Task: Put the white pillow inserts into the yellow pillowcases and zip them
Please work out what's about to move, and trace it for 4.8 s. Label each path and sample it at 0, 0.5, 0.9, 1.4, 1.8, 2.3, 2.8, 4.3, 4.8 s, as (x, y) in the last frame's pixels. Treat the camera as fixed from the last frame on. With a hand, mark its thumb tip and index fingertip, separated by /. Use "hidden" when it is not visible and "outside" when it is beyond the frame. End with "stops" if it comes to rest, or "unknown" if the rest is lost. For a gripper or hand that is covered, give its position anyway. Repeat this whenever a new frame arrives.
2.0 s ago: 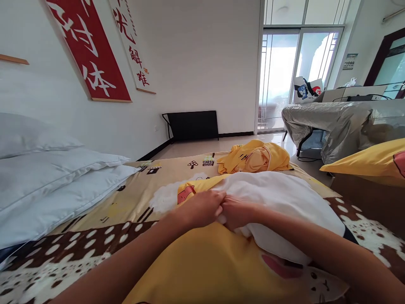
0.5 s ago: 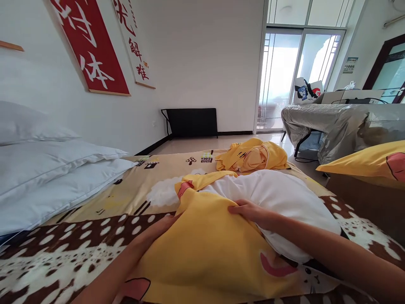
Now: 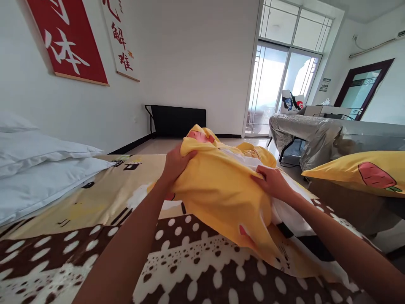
yellow cartoon-print pillowcase: (221, 194) (193, 220) (210, 210) (216, 207) stops
white pillow insert: (288, 198) (271, 203) stops
left hand: (197, 155)/(190, 152) (164, 206)/(161, 215) (172, 204)/(174, 206) (170, 199)/(172, 195) (165, 218)/(170, 215) (171, 203)/(173, 204) (163, 208)/(167, 201) (171, 208)/(169, 206) unknown
right hand: (250, 179)/(258, 184) (200, 201)/(202, 196) (171, 212)/(175, 207) (174, 207)/(174, 208) (172, 212)/(172, 216) (171, 208)/(173, 212) (176, 207)/(175, 210) (177, 208)/(177, 212) (182, 208)/(182, 212)

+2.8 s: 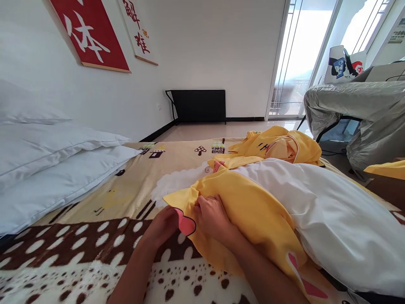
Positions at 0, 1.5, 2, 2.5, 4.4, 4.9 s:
yellow cartoon-print pillowcase: (244, 213) (244, 212) (245, 212) (246, 213) (242, 214) (245, 203)
left hand: (183, 210)/(188, 199) (192, 212)/(190, 207) unknown
right hand: (198, 209)/(197, 212) (199, 210)/(199, 215) (204, 211)/(205, 216) (195, 202)/(198, 209) (194, 203)/(195, 207) (189, 196)/(196, 200)

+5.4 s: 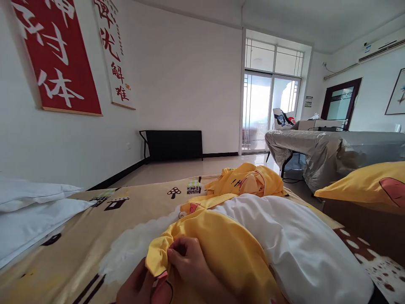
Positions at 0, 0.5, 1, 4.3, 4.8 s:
yellow cartoon-print pillowcase: (218, 249) (216, 253) (218, 255) (210, 251) (191, 281)
left hand: (164, 259)/(161, 261) (164, 257)/(163, 261) (160, 259)/(162, 261) (111, 247)/(116, 245) (114, 262)/(115, 262)
right hand: (163, 250)/(168, 254) (171, 252)/(173, 260) (165, 261)/(165, 266) (208, 215)/(215, 217) (217, 224)/(220, 224)

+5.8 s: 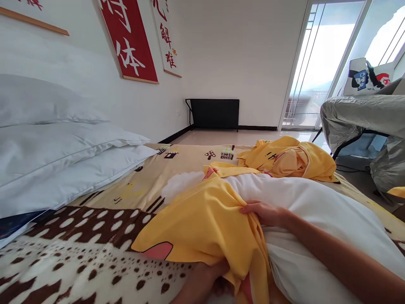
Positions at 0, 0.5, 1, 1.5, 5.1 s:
yellow cartoon-print pillowcase: (209, 224) (211, 224) (199, 214) (191, 217) (222, 190)
white pillow insert: (316, 232) (320, 235) (303, 224) (288, 224) hidden
left hand: (233, 259)/(229, 277) (194, 214)/(191, 211) (170, 198)/(169, 195) (190, 221)/(192, 215) (206, 171)/(207, 166)
right hand: (241, 213)/(235, 212) (240, 236)/(233, 235) (242, 244)/(231, 232) (224, 268)/(235, 258) unknown

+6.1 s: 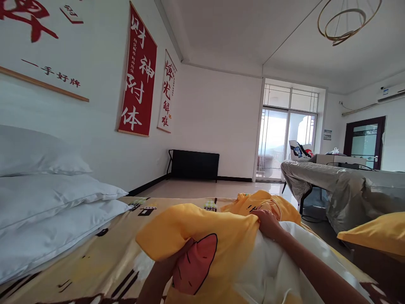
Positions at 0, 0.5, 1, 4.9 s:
yellow cartoon-print pillowcase: (209, 245) (209, 241) (209, 247) (188, 244)
white pillow insert: (285, 266) (288, 265) (288, 266) (294, 264)
right hand: (259, 221)/(253, 218) (260, 230)/(257, 221) (278, 249)/(266, 240) (201, 246)/(199, 255)

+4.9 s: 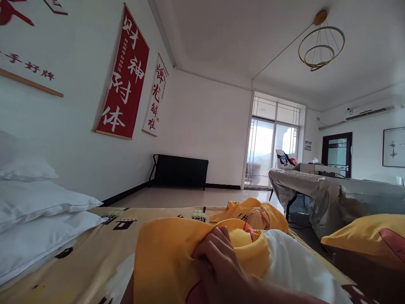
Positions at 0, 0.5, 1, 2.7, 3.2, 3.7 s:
yellow cartoon-print pillowcase: (187, 253) (200, 256) (200, 251) (197, 258) (197, 270) (196, 271)
white pillow insert: (294, 266) (291, 264) (288, 262) (295, 272) (302, 269) (292, 270)
right hand: (201, 255)/(199, 265) (203, 240)/(199, 231) (216, 220)/(222, 228) (195, 236)/(209, 237) (178, 251)/(178, 251) (186, 231)/(189, 239)

